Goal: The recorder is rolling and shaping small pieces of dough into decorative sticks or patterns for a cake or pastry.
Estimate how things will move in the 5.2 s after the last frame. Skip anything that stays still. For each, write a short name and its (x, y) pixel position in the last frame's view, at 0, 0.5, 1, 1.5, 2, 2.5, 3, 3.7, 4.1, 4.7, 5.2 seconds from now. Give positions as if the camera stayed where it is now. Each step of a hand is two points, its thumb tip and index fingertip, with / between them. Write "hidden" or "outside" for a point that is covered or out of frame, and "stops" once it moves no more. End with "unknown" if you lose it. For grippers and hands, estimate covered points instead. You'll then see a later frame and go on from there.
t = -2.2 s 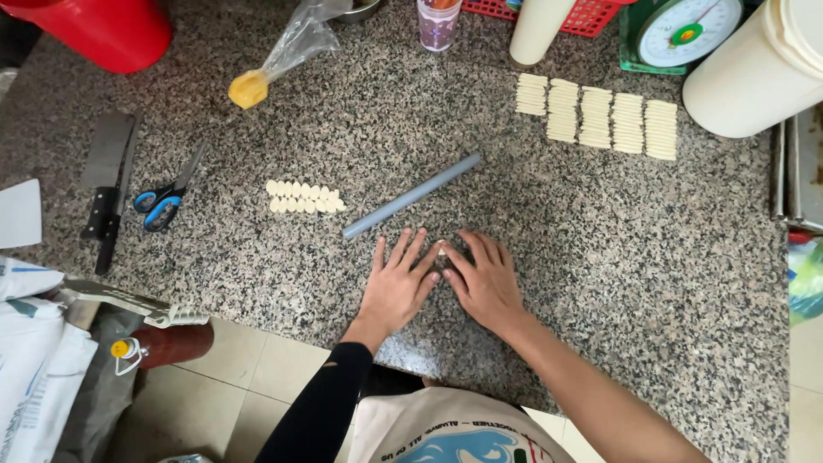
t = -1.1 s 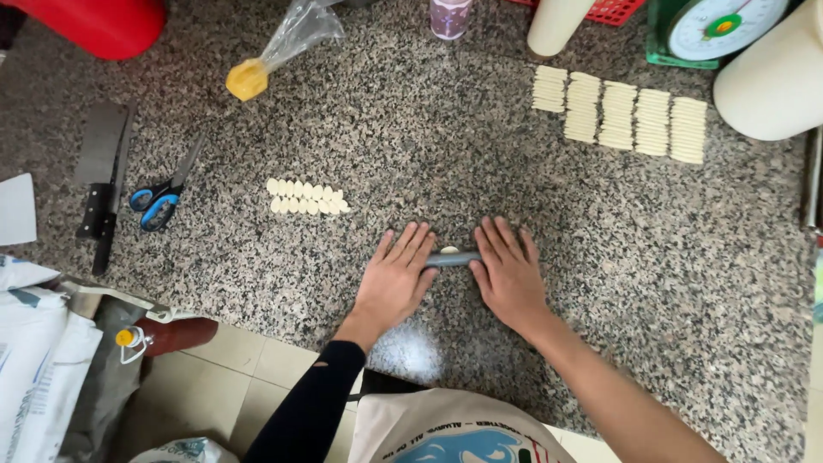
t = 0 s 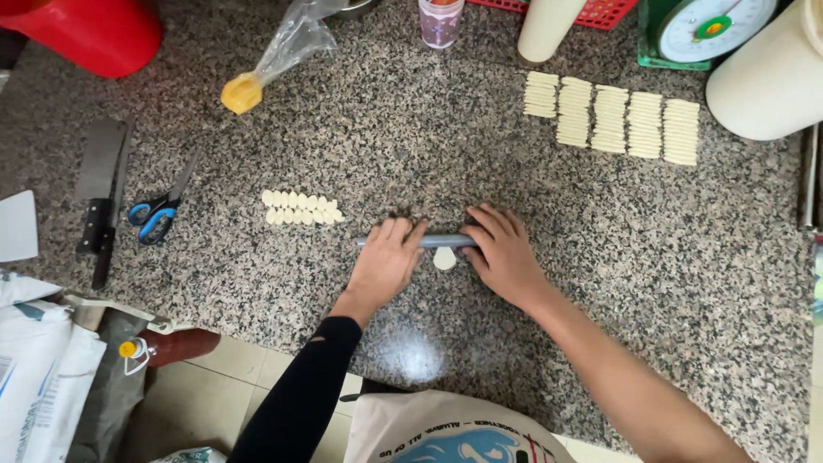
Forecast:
gray-blue rolling pin: (437, 240) (439, 248) (439, 269) (437, 289) (358, 241) stops
small pale dough piece: (445, 258) (445, 258) (445, 258) (445, 258) (447, 255) (452, 259) (446, 265) (442, 275) stops
left hand: (422, 252)/(422, 221) (423, 222)/(416, 192) (424, 262)/(423, 228) (413, 286)/(415, 272) (438, 300)/(443, 265) (450, 269)/(445, 237) (446, 279)/(438, 247) (441, 288)/(437, 256) (440, 288)/(437, 258) (443, 295)/(437, 263) (443, 292)/(437, 265)
right hand: (465, 251)/(466, 229) (463, 217)/(472, 193) (466, 256)/(469, 228) (479, 274)/(490, 239) (456, 307)/(452, 271) (471, 273)/(472, 255) (454, 282)/(447, 252) (449, 293)/(446, 265) stops

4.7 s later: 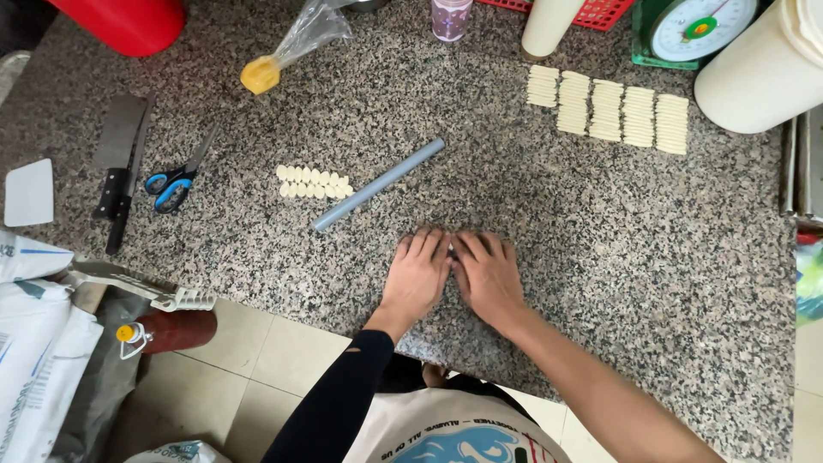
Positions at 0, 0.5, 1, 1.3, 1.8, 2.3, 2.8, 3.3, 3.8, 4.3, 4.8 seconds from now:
left hand: (449, 263)/(444, 234) (449, 260)/(444, 236) (450, 268)/(444, 244) (450, 275)/(442, 246) (449, 272)/(443, 244) (450, 274)/(445, 251) (449, 281)/(442, 254) (439, 255)/(440, 249) (455, 273)/(449, 242) (455, 273)/(448, 242) (452, 269)/(446, 237)
right hand: (455, 264)/(454, 241) (456, 261)/(458, 237) (455, 269)/(456, 245) (454, 274)/(456, 248) (457, 273)/(455, 247) (460, 273)/(458, 251) (457, 280)/(455, 258) (459, 253)/(459, 242) (458, 278)/(458, 247) (462, 278)/(463, 243) (465, 274)/(469, 240)

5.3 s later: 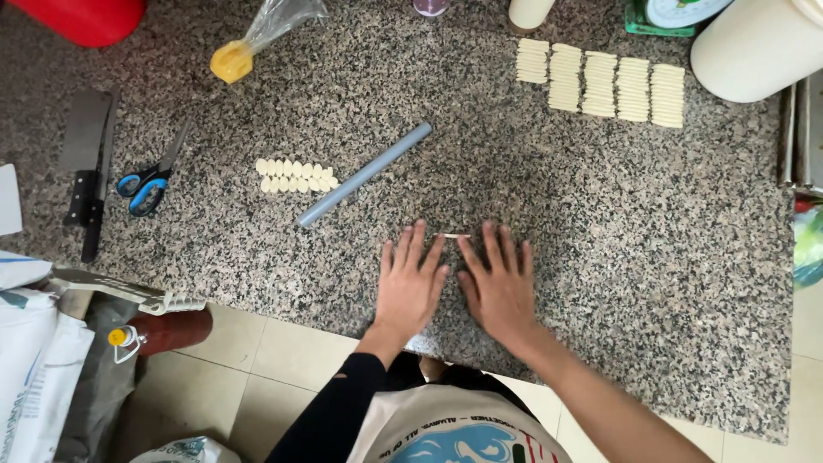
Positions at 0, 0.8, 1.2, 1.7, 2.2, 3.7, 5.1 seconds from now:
small pale dough piece: (453, 235) (451, 221) (455, 236) (455, 233) (455, 233) (455, 223) (525, 86)
left hand: (445, 267)/(439, 234) (440, 237)/(439, 202) (456, 271)/(449, 234) (445, 260)/(442, 225) (446, 263)/(441, 228) (440, 251)/(434, 218) (506, 85)/(506, 81)
right hand: (461, 274)/(461, 237) (460, 244)/(464, 210) (455, 274)/(459, 237) (465, 267)/(466, 231) (464, 271)/(467, 233) (473, 252)/(474, 219) (548, 90)/(551, 83)

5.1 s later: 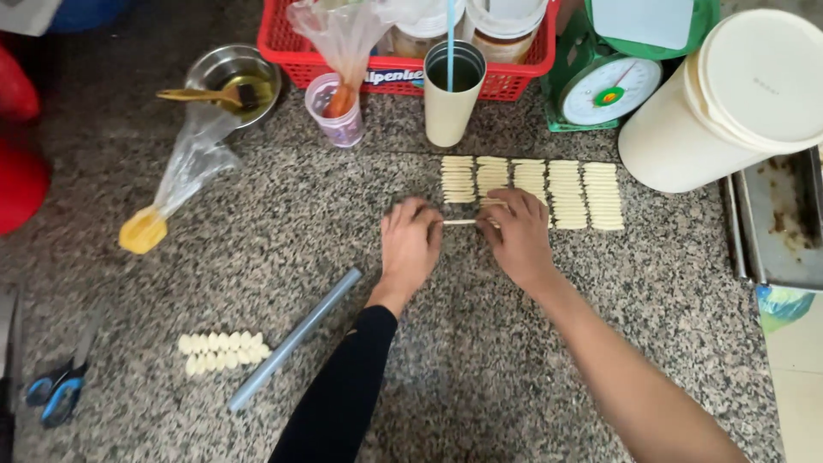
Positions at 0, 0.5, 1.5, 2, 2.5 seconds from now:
small pale dough piece: (459, 223) (463, 201) (465, 215) stops
left hand: (438, 226)/(438, 221) (443, 206)/(445, 200) (395, 273)/(399, 261) (261, 382)/(248, 345) (188, 354)/(193, 325)
right hand: (483, 226)/(484, 219) (482, 205)/(485, 199) (476, 264)/(470, 247) (301, 311)/(291, 302) (216, 385)/(207, 357)

